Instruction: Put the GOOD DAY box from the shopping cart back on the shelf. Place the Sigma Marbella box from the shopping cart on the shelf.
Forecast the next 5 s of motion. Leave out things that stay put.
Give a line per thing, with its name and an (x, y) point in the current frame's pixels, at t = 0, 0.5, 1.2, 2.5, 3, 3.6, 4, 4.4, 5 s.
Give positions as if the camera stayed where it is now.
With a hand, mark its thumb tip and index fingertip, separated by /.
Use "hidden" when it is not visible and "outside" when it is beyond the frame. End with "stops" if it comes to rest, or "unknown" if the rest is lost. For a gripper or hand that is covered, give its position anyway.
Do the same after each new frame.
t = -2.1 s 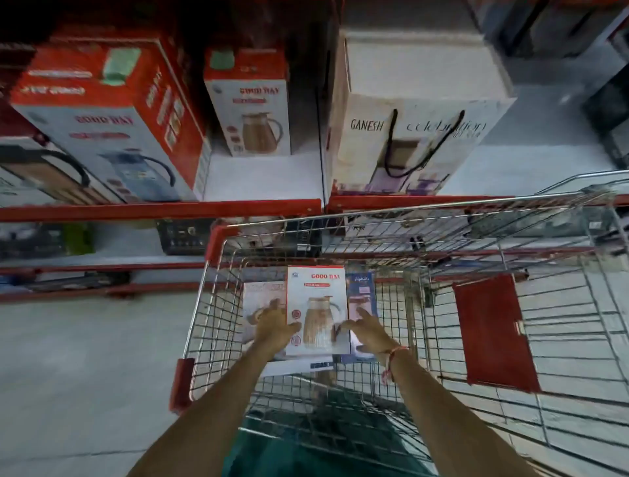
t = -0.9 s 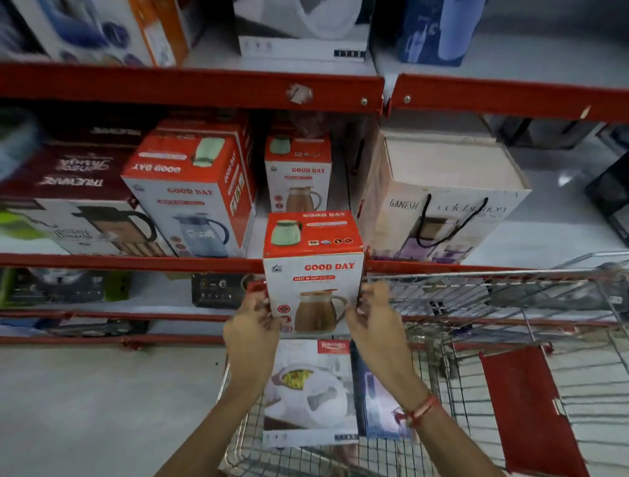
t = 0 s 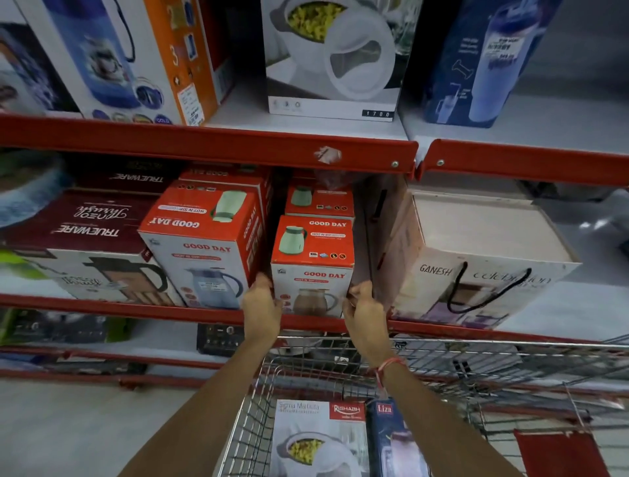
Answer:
Sigma Marbella casserole box: (320, 443) (320, 443) (320, 462) outside (351, 347) (357, 37) (339, 34) (329, 64) (316, 81)
left hand: (281, 300)/(273, 285) (284, 312)/(276, 294) (290, 458)/(277, 439) outside (263, 424)/(252, 353) (268, 95)/(218, 8) (267, 74)/(228, 7) (265, 112)/(238, 45) (327, 236)/(328, 231)
right hand: (345, 296)/(354, 293) (346, 302)/(356, 297) (358, 456)/(363, 457) outside/(425, 460) (459, 408)/(479, 349) (478, 73)/outside (424, 60)/outside (400, 98)/(438, 36) (406, 271)/(415, 238)

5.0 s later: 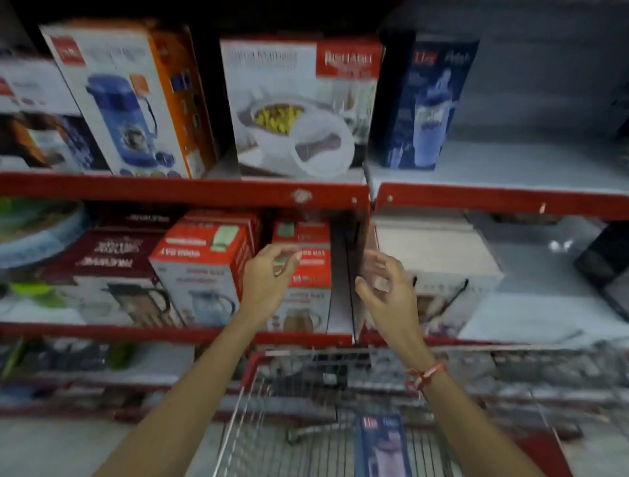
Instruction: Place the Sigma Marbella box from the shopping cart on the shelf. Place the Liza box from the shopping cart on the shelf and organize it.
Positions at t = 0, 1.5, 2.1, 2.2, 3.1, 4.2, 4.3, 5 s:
blue Liza box with pink tumbler picture: (382, 447) (371, 459) outside outside (479, 102) (457, 106) stops
left hand: (299, 255)/(300, 252) outside/(348, 459) outside outside/(321, 475) (431, 154)/(420, 114) (269, 85)/(212, 86) (269, 87)/(214, 83) (432, 95)/(412, 103)
right hand: (360, 280)/(364, 254) (392, 470)/(394, 435) outside/(410, 438) outside/(415, 444) (519, 120)/(529, 99) (352, 148)/(379, 112) (344, 149)/(374, 109) (448, 141)/(501, 117)

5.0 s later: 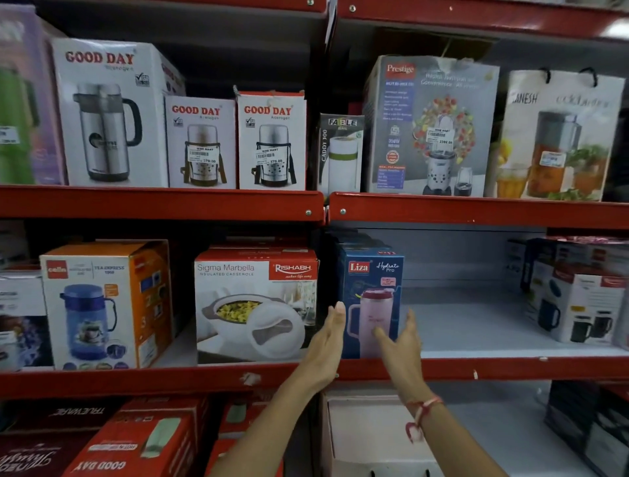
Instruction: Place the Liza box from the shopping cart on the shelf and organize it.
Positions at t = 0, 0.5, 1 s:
left hand: (343, 306)/(337, 301) (344, 315)/(337, 308) (218, 459)/(215, 454)
right hand: (372, 329)/(408, 307) (377, 338)/(403, 311) outside/(267, 471)

